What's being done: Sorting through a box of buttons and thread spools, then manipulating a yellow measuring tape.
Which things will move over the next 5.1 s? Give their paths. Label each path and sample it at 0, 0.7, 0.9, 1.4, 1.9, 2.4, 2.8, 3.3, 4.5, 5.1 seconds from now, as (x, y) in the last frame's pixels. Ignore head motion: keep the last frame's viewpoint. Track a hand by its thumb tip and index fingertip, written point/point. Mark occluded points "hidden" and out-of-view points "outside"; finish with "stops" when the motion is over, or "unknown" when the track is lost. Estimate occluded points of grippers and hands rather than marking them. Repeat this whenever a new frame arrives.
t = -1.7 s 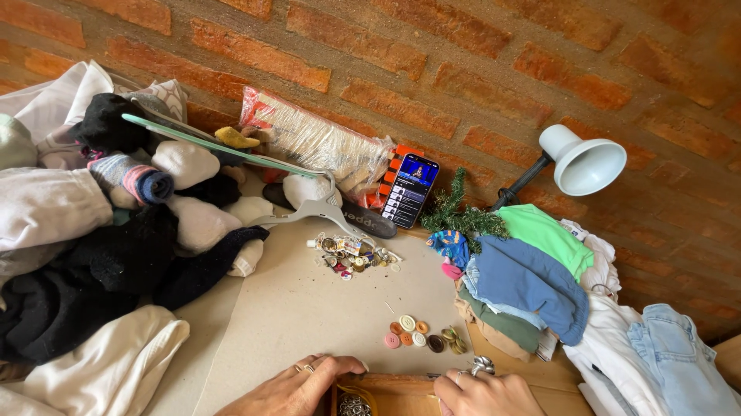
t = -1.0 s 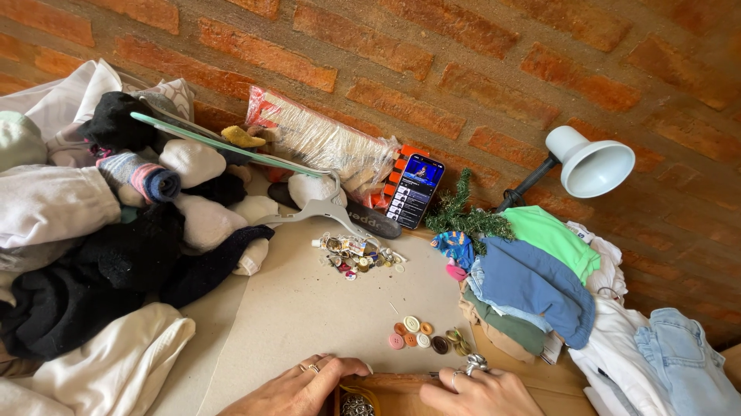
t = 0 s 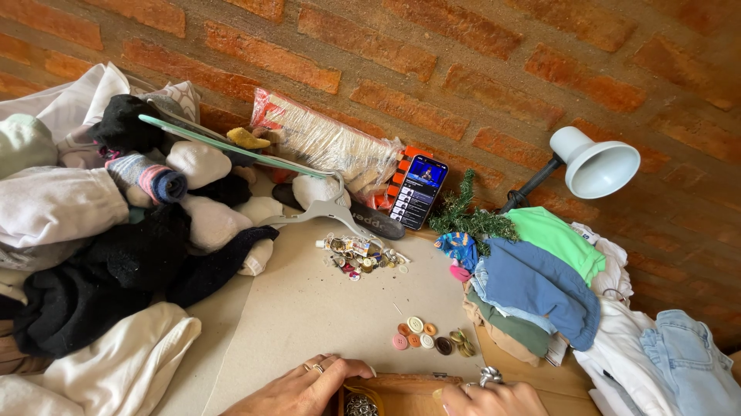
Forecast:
pale pink button: hidden hidden hidden hidden hidden hidden outside hidden hidden (459, 354)
right hand: (458, 410)/(462, 402) (452, 407)/(455, 401) (455, 402)/(450, 395) (445, 399)/(452, 406) (454, 329)/(452, 323) (481, 339)/(437, 324) (464, 379)/(445, 365) outside outside (464, 354)/(467, 354)

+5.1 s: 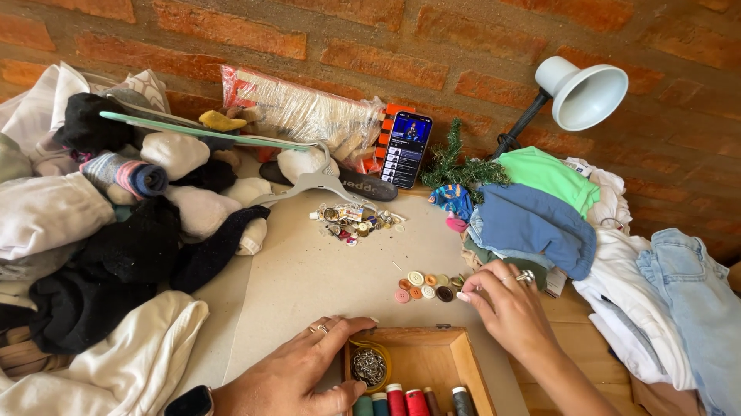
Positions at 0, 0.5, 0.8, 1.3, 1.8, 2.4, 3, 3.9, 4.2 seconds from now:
dark gray thread spool: (462, 402) (462, 402) (462, 402) (462, 402) (462, 402) (462, 402) (462, 402) (466, 305) (423, 305)
right hand: (467, 295)/(469, 295) (487, 313)/(477, 303) (494, 337)/(464, 307) (496, 300)/(471, 269) (488, 300)/(459, 274) (493, 309)/(454, 293) (464, 354)/(462, 355) (479, 309)/(470, 294) (440, 312)/(438, 300)

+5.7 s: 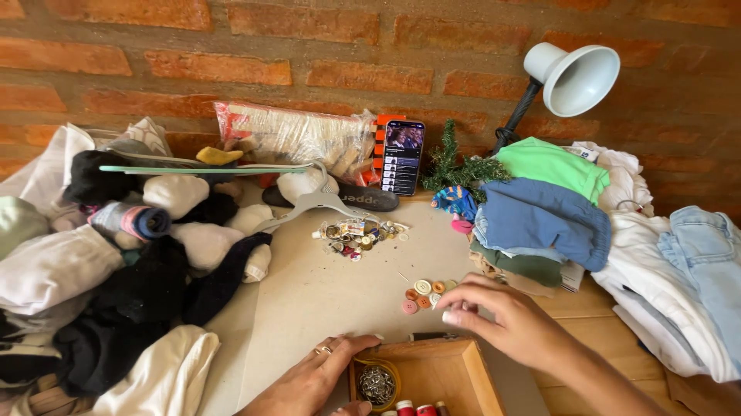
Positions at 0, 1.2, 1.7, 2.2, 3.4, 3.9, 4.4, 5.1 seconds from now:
dark gray thread spool: (430, 336) (396, 298) stops
brown thread spool: (441, 409) hidden hidden hidden (375, 295) (387, 300) stops
thick red thread spool: (426, 411) hidden hidden hidden hidden hidden hidden (403, 345)
left hand: (372, 407)/(378, 341) (370, 407)/(379, 349) (360, 365)/(354, 368) (363, 375)/(348, 382) stops
right hand: (448, 323)/(436, 316) (397, 324)/(384, 288) (417, 358)/(410, 359) outside (366, 318)/(369, 291) (384, 328)/(375, 283) outside (395, 335)/(391, 323)

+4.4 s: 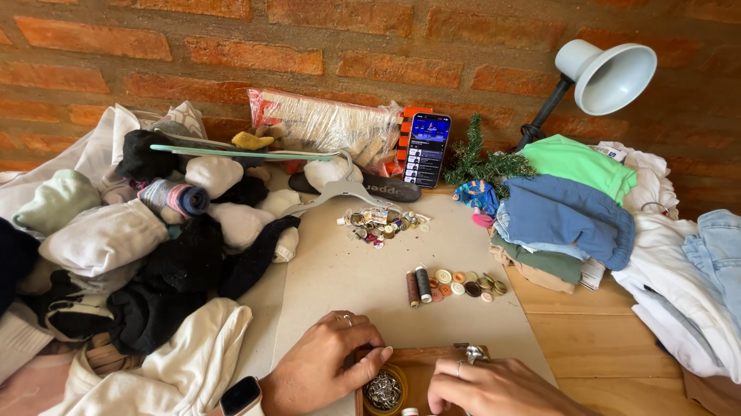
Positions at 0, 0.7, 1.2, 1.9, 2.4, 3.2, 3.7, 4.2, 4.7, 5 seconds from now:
thick red thread spool: hidden (426, 328) (426, 327) (411, 321) stops
slim crimson thread spool: (410, 413) hidden hidden hidden (423, 367) (431, 322) stops
right hand: outside/(447, 414) (420, 318)/(415, 306) (443, 337)/(417, 317) (431, 404)/(421, 392) (429, 340)/(438, 323) (433, 339)/(433, 308) (439, 315)/(437, 290) (405, 356)/(414, 342) unknown

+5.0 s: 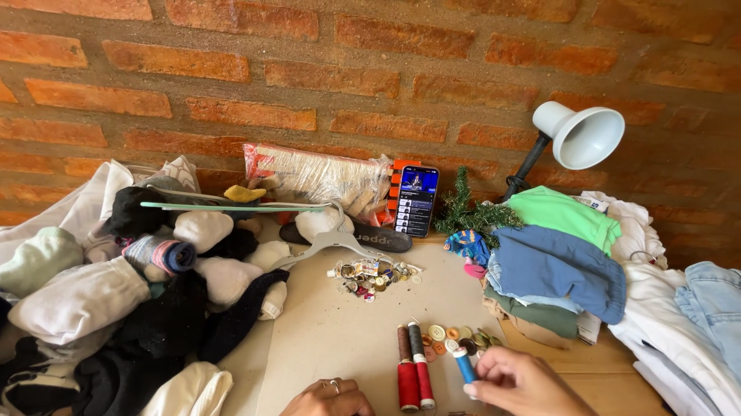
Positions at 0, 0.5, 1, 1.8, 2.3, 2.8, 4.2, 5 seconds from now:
blue thread spool: (464, 366) (425, 384) stops
turquoise thread spool: hidden hidden hidden (472, 349) (452, 382) (445, 379) (440, 375) (440, 375)
left hand: (375, 414)/outside outside outside outside outside outside outside outside
right hand: (467, 395)/(473, 389) (453, 403)/(449, 382) outside (472, 365)/(477, 343) (461, 410)/(445, 360) (445, 412)/(439, 357) outside (480, 350)/(478, 345)

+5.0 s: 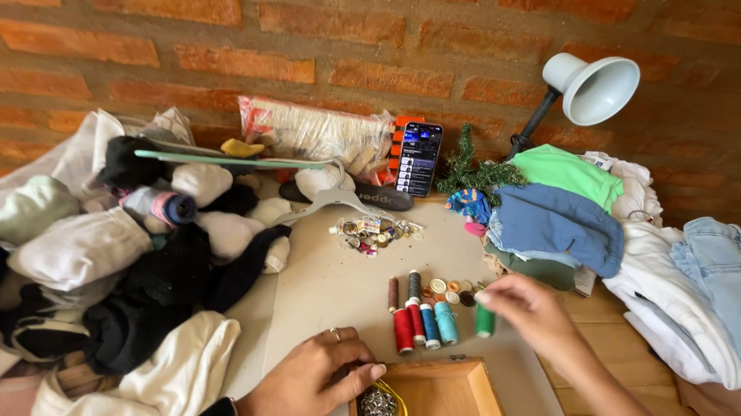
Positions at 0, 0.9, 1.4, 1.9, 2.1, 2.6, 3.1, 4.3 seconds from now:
green thread spool: (484, 317) (453, 326) stops
green thread spool: hidden hidden hidden (451, 403) (488, 316) (470, 320) (469, 326) (467, 328)
right hand: (482, 302)/(479, 298) (477, 321)/(472, 300) unknown

